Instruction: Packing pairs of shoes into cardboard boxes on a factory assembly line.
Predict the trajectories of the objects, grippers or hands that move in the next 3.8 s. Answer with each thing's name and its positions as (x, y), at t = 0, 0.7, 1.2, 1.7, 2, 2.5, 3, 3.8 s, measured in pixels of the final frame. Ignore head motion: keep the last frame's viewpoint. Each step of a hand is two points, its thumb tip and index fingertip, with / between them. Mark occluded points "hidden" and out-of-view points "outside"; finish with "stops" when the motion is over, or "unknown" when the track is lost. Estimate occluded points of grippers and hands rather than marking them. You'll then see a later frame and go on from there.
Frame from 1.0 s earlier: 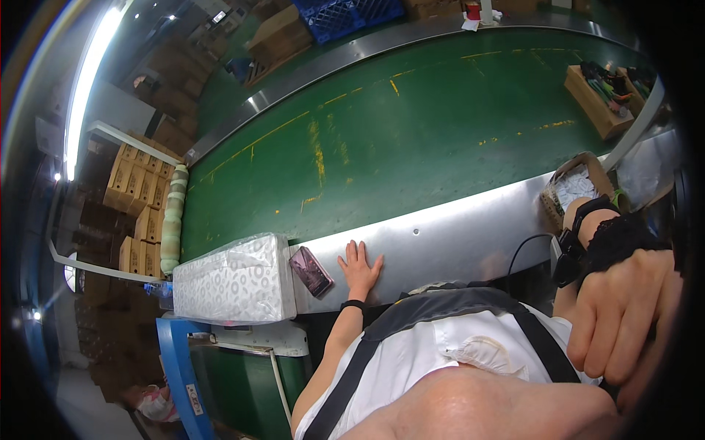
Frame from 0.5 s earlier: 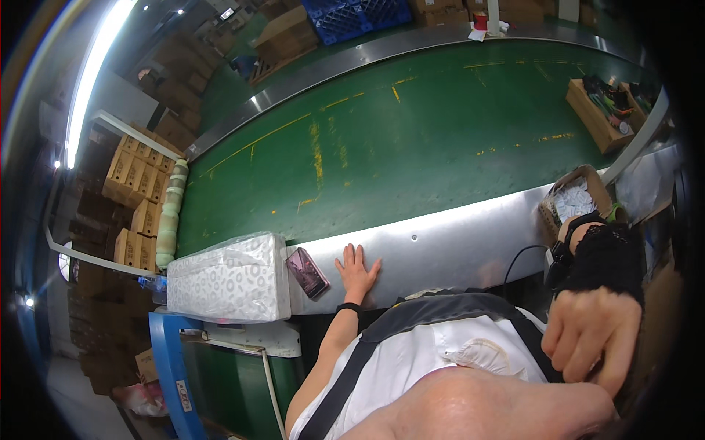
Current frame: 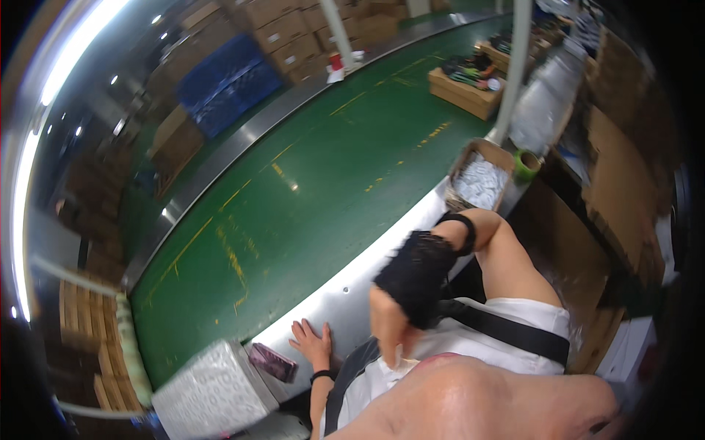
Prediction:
right hand: (399, 366)/(395, 363) (398, 271)/(392, 253) (400, 286)/(398, 266) stops

